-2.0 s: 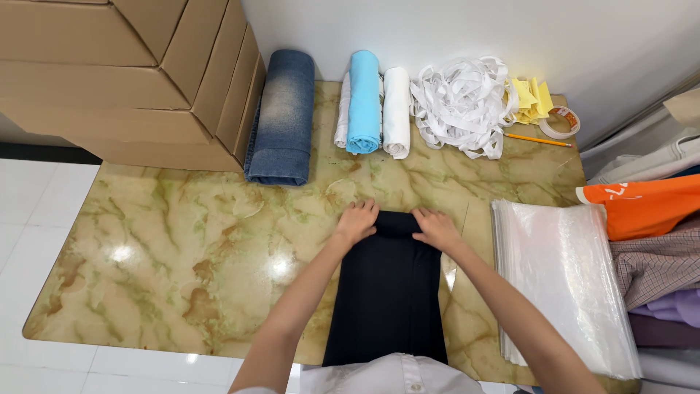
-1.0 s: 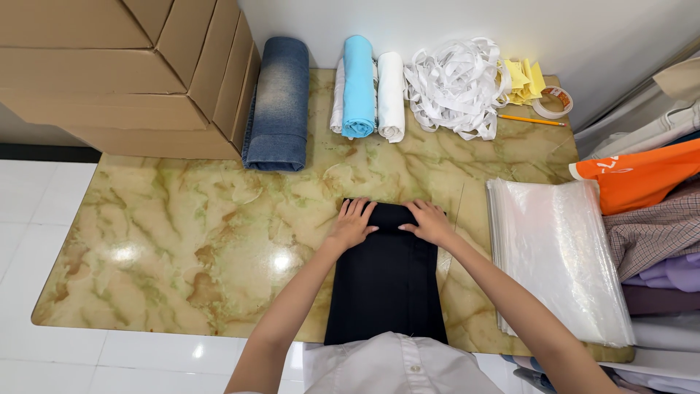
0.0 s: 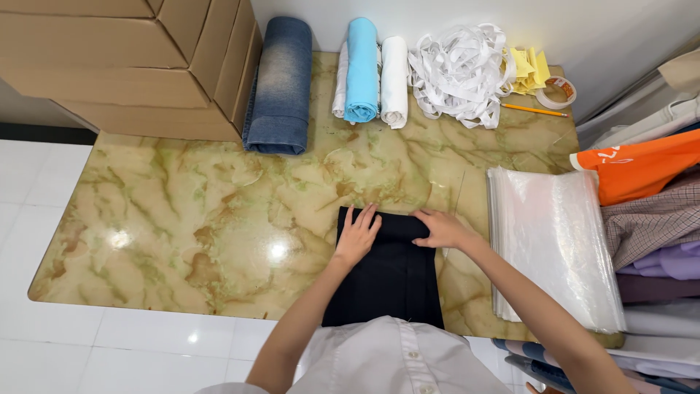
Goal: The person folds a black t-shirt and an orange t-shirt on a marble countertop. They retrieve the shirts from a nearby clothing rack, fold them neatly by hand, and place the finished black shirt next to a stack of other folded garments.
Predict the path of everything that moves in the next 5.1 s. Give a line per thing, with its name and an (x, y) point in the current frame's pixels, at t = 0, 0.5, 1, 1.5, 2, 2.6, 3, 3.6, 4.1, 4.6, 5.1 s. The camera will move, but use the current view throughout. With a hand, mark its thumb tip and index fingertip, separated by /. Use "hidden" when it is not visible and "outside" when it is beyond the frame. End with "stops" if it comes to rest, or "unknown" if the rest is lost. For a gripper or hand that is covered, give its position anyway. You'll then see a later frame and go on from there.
black t-shirt: (385, 267) (390, 256) (389, 236) (387, 235) (393, 237) (388, 236) (389, 232) (385, 231) (391, 234) (388, 237) (389, 225)
left hand: (375, 228)/(379, 218) (369, 214)/(377, 192) (370, 189)/(381, 174) (379, 206)/(384, 174) (380, 205)/(386, 182) (374, 213)/(355, 182) (365, 208)/(344, 172) (335, 199)/(319, 182) (400, 211)/(392, 194) (382, 235)/(372, 204) (378, 222)/(362, 189)
right hand: (412, 244)/(410, 218) (416, 220)/(413, 197) (408, 208)/(412, 180) (418, 209)/(413, 181) (418, 218)/(415, 183) (413, 221)/(413, 195) (416, 222)/(417, 196) (414, 230)/(411, 207) (407, 233)/(411, 204) (405, 244)/(406, 210) (410, 229)/(403, 197)

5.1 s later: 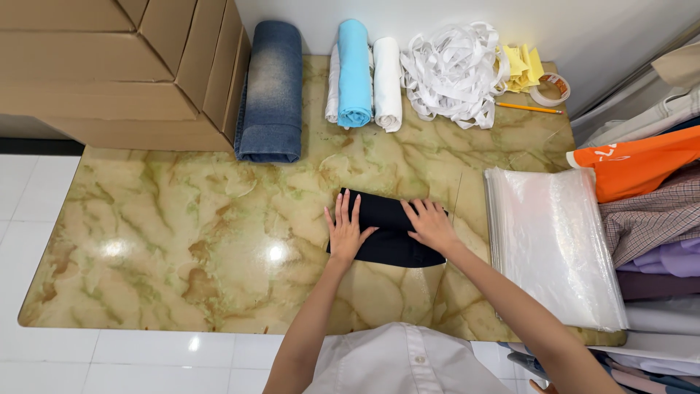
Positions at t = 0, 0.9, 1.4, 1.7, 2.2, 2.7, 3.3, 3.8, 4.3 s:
black t-shirt: (388, 229) (393, 228) (391, 217) (392, 219) (392, 229) (392, 230) (373, 212) (380, 203) (375, 145)
left hand: (377, 227)/(359, 194) (380, 216)/(386, 208) (380, 230)/(382, 195) (378, 228)/(380, 201) (376, 240)/(381, 213) (394, 249)/(386, 209) (320, 193)/(367, 175) (378, 162)/(353, 172) (372, 97)/(345, 115)
right hand: (409, 232)/(401, 200) (406, 239)/(402, 204) (407, 231)/(402, 202) (406, 236)/(404, 204) (401, 255)/(399, 217) (399, 253)/(403, 220) (378, 244)/(381, 214) (378, 231)/(397, 204) (386, 179)/(391, 170)

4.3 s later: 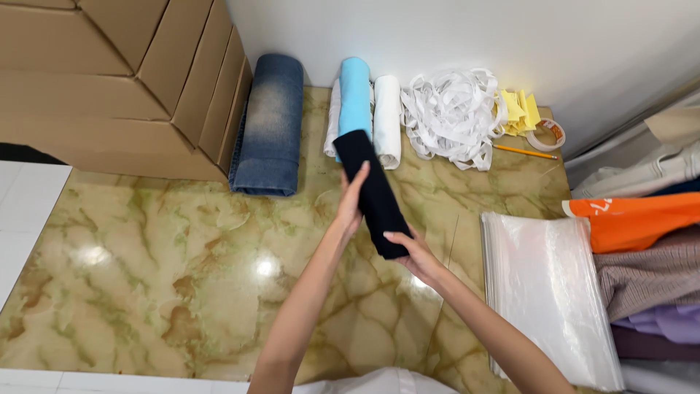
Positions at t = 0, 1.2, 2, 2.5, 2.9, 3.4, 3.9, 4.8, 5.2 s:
black t-shirt: (373, 195) (382, 117) stops
left hand: (373, 153)/(344, 161) (341, 177)/(347, 169) (319, 248)/(330, 232) (628, 376)/(644, 371) outside outside outside outside outside
right hand: (383, 232)/(388, 219) (397, 164)/(398, 173) (544, 269)/(550, 259) outside outside outside outside outside outside

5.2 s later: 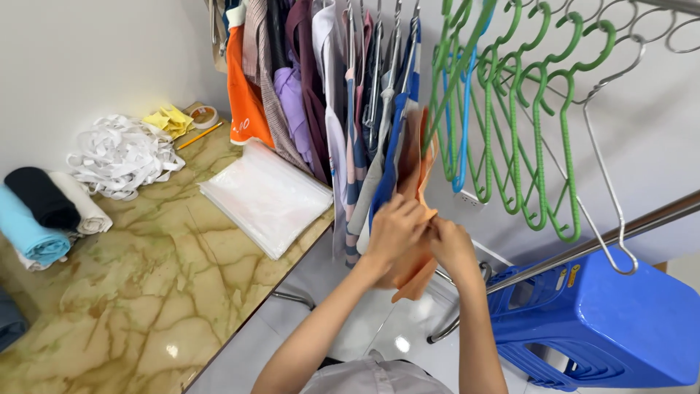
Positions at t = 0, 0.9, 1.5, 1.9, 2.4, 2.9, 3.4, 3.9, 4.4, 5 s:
light orange printed t-shirt: (413, 224) (367, 260) (396, 277) (406, 273) (381, 267) (372, 256) (372, 257) (359, 249) (382, 263) (388, 258)
left hand: (424, 216)/(419, 219) (383, 219)/(382, 209) (393, 250)/(380, 238) (354, 255)/(346, 247) (314, 295)/(306, 278) (283, 231)/(273, 237) (305, 212)/(307, 221) (367, 230)/(368, 233) (375, 236)/(377, 226) (372, 237)/(360, 214)
right hand: (431, 232)/(426, 225) (392, 231)/(395, 226) (406, 223)/(388, 227) (460, 202)/(453, 207) (452, 216)/(451, 218) (459, 204)/(452, 212) (421, 203)/(416, 204) (375, 233)/(363, 228) (385, 244)/(379, 221) (413, 246)/(397, 224)

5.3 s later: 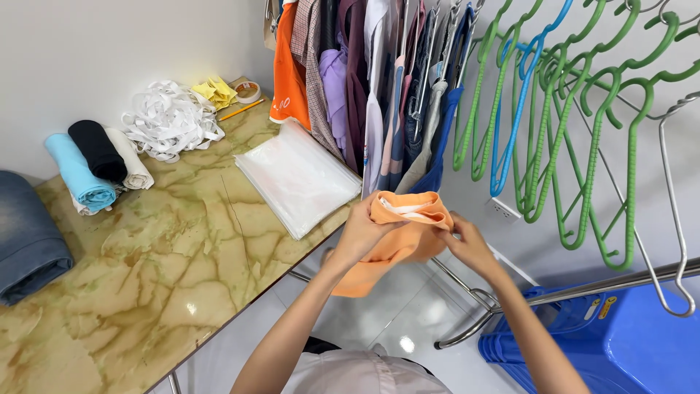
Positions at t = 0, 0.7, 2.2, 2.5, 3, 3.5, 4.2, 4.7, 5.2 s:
light orange printed t-shirt: (396, 238) (395, 241) (415, 266) (393, 257) (375, 240) (408, 246) (355, 232) (248, 273) (196, 265)
left hand: (411, 225)/(399, 203) (376, 202)/(360, 201) (398, 228)/(397, 207) (405, 222)/(409, 211) (360, 209)/(363, 197) (358, 246)/(356, 197) (269, 224)/(267, 222) (148, 282)/(151, 285) (96, 259)/(101, 264)
right hand: (431, 230)/(434, 232) (428, 234)/(445, 208) (436, 230)/(432, 228) (414, 259)/(420, 236) (429, 224)/(430, 228) (454, 228)/(466, 234) (394, 207)/(387, 211) (294, 227)/(291, 235) (223, 217)/(223, 224)

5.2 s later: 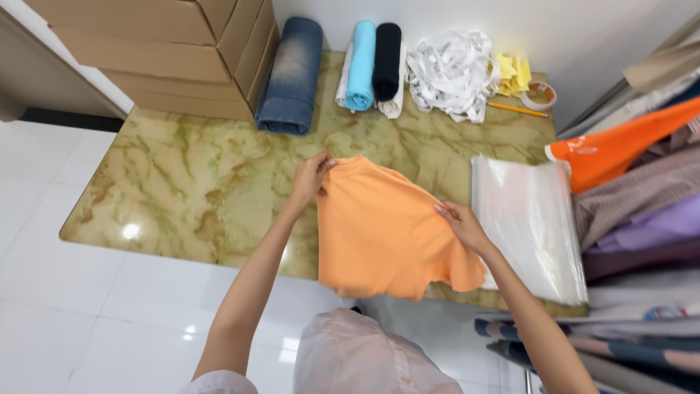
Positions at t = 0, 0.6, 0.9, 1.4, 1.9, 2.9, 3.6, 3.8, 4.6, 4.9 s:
light orange printed t-shirt: (385, 228) (367, 205) (366, 206) (370, 210) (366, 210) (368, 215) (366, 228) stops
left hand: (335, 161)/(333, 166) (335, 122)/(335, 126) (350, 156)/(345, 143) (359, 178)/(358, 162) (347, 167)/(345, 170) (336, 158)/(325, 156) (321, 191)/(334, 188) (323, 183)/(328, 183) (366, 188)/(363, 175) (326, 179)/(316, 172)
right hand: (436, 208)/(429, 212) (415, 157)/(416, 161) (417, 164)/(428, 164) (424, 202)/(435, 204) (391, 171)/(398, 170) (405, 176)/(413, 175) (416, 199)/(409, 193) (421, 191)/(412, 184) (370, 194)/(375, 177) (391, 191)/(410, 172)

